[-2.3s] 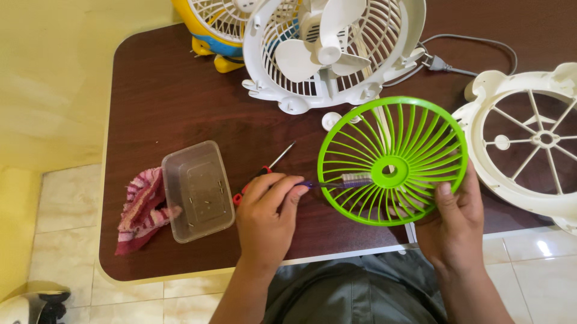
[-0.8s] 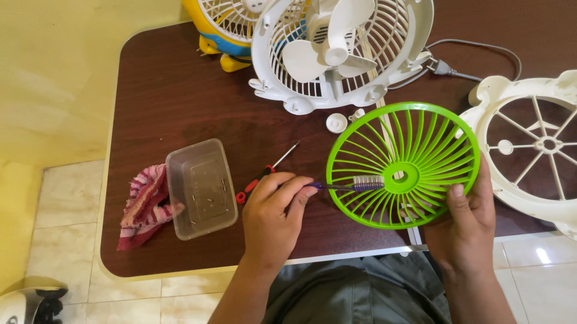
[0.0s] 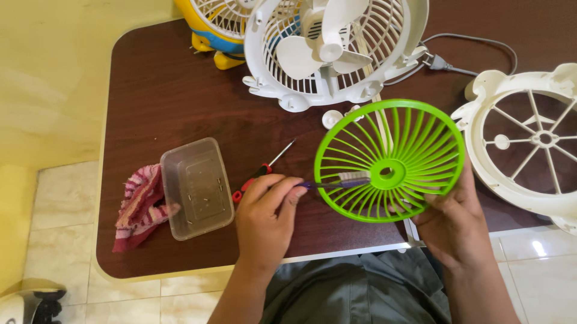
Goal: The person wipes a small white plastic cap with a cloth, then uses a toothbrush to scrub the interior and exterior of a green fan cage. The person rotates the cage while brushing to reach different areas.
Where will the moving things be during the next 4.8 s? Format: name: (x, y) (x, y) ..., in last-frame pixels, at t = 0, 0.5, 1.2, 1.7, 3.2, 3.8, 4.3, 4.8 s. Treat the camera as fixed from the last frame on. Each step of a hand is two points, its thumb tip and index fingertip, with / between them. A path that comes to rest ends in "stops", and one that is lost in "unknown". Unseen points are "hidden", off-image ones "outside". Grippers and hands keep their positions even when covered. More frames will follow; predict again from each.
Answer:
green round fan cage: (389, 165) (402, 159) (405, 163) (405, 161) (403, 165) (405, 163) (396, 168) (396, 167)
purple toothbrush: (325, 185) (336, 185) (333, 186) (311, 185) (319, 187) (311, 189) (322, 186) (316, 185)
left hand: (302, 189)/(297, 180) (312, 189)/(303, 181) (311, 190)/(302, 181) (291, 189)/(284, 182) (299, 191)/(292, 182) (290, 191)/(285, 183) (300, 189)/(295, 181) (296, 188)/(289, 178)
right hand: (429, 196)/(446, 140) (444, 181)/(439, 148) (449, 188)/(447, 149) (452, 187)/(451, 145) (452, 187)/(463, 142) (453, 185)/(462, 142) (446, 186)/(454, 141) (446, 186)/(452, 142)

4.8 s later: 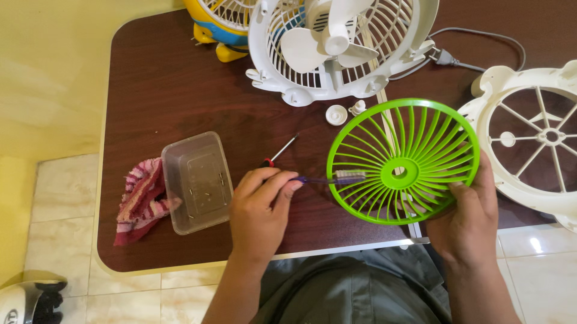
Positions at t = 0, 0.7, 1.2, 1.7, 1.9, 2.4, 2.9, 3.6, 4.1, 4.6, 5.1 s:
green round fan cage: (402, 164) (397, 168) (400, 167) (412, 166) (410, 166) (396, 173) (398, 175) (404, 173) (402, 174) (402, 175) (398, 178)
purple toothbrush: (320, 181) (328, 185) (340, 185) (321, 181) (317, 182) (332, 187) (337, 187) (324, 185) (330, 187) (311, 185) (318, 185)
left hand: (300, 183)/(293, 174) (305, 186)/(297, 176) (317, 185)/(308, 176) (298, 182)/(291, 172) (295, 182)/(287, 174) (307, 187)/(299, 178) (313, 188)/(306, 178) (302, 187)/(295, 177) (307, 190)/(300, 180) (288, 184)/(281, 176) (296, 184)/(289, 175)
right hand: (453, 184)/(460, 138) (448, 185)/(450, 140) (451, 184)/(454, 142) (467, 181)/(469, 134) (464, 181)/(467, 135) (449, 186)/(448, 141) (452, 186)/(453, 142) (459, 186)/(460, 140) (459, 186)/(458, 141) (457, 184)/(456, 143) (454, 187)/(451, 145)

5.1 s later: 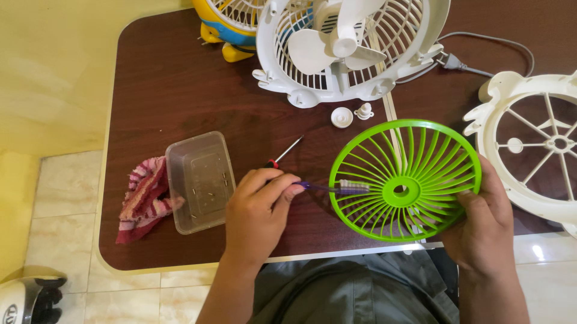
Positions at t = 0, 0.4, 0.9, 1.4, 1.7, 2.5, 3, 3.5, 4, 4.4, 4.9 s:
green round fan cage: (404, 183) (402, 183) (402, 182) (405, 181) (409, 182) (412, 182) (409, 185) (408, 188) (401, 188) (405, 186) (416, 185)
purple toothbrush: (324, 188) (339, 191) (340, 190) (324, 186) (334, 188) (320, 186) (330, 189) (343, 192) (342, 193) (318, 189) (325, 190)
left hand: (302, 187)/(295, 178) (315, 190)/(308, 180) (315, 189)/(310, 179) (302, 186)/(296, 177) (310, 188)/(303, 179) (297, 185)/(288, 177) (308, 187)/(299, 179) (318, 190)/(311, 182) (318, 191)/(310, 183) (297, 188)/(290, 179) (303, 189)/(294, 181)
right hand: (460, 192)/(457, 150) (458, 191)/(456, 150) (458, 191)/(454, 150) (462, 190)/(457, 150) (466, 190)/(461, 147) (469, 191)/(481, 146) (469, 188)/(471, 144) (467, 188)/(464, 143) (459, 190)/(458, 146) (466, 186)/(469, 145) (478, 185)/(483, 143)

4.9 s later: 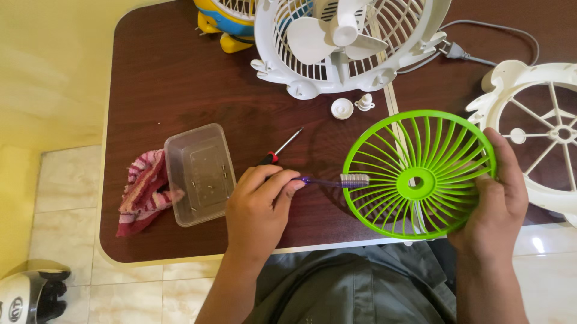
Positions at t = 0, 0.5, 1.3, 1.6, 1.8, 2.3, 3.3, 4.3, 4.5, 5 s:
green round fan cage: (418, 176) (418, 179) (416, 183) (415, 188) (416, 188) (416, 190) (418, 190) (409, 192) stops
purple toothbrush: (325, 183) (320, 179) (333, 182) (352, 189) (336, 187) (343, 189) (329, 189) (338, 189) (336, 188) (343, 193)
left hand: (302, 182)/(294, 174) (297, 179)/(290, 171) (311, 180)/(304, 172) (327, 187)/(321, 177) (312, 185)/(304, 175) (320, 187)/(312, 177) (305, 187)/(299, 177) (313, 185)/(308, 175) (311, 186)/(305, 176) (319, 191)/(313, 179)
right hand: (482, 177)/(487, 133) (482, 179)/(485, 140) (478, 178)/(480, 137) (478, 182)/(478, 140) (479, 181)/(479, 139) (479, 183)/(480, 142) (482, 184)/(482, 142) (471, 183)/(468, 144) stops

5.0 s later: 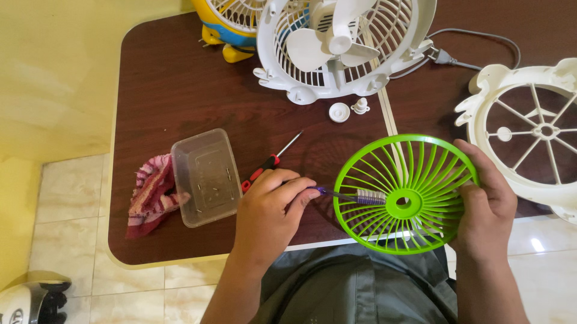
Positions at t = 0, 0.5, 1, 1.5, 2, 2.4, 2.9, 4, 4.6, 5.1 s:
green round fan cage: (405, 196) (413, 193) (413, 192) (406, 136) (399, 116) (395, 123) (392, 123) (386, 126) stops
purple toothbrush: (341, 195) (331, 189) (330, 188) (317, 142) (311, 119) (311, 125) (309, 125) stops
left hand: (317, 193)/(312, 183) (308, 186)/(301, 176) (306, 184)/(300, 176) (290, 139)/(284, 131) (289, 118)/(280, 108) (289, 123)/(278, 113) stops
right hand: (464, 186)/(460, 147) (474, 186)/(469, 145) (473, 186)/(469, 147) (468, 118)/(459, 75) (459, 93)/(453, 49) (450, 99)/(442, 61) (445, 98)/(438, 59) (439, 103)/(428, 65) (432, 102)/(425, 66) (433, 100)/(423, 67)

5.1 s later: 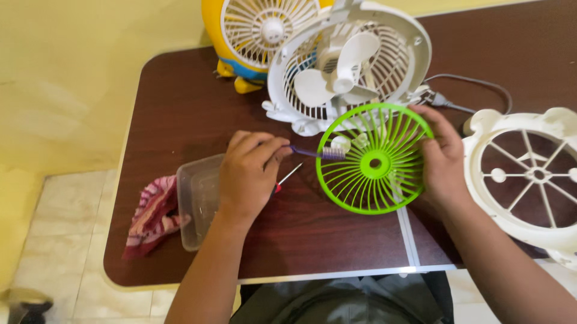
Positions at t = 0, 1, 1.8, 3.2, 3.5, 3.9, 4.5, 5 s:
purple toothbrush: (308, 153) (317, 156) (318, 160) (318, 161) (307, 157) (308, 154) (319, 163) (311, 158)
left hand: (290, 151)/(285, 141) (298, 152)/(294, 144) (299, 154)/(295, 148) (300, 156)/(296, 151) (289, 152)/(284, 147) (289, 151)/(284, 144) (301, 158)/(296, 150) (292, 154)/(286, 146)

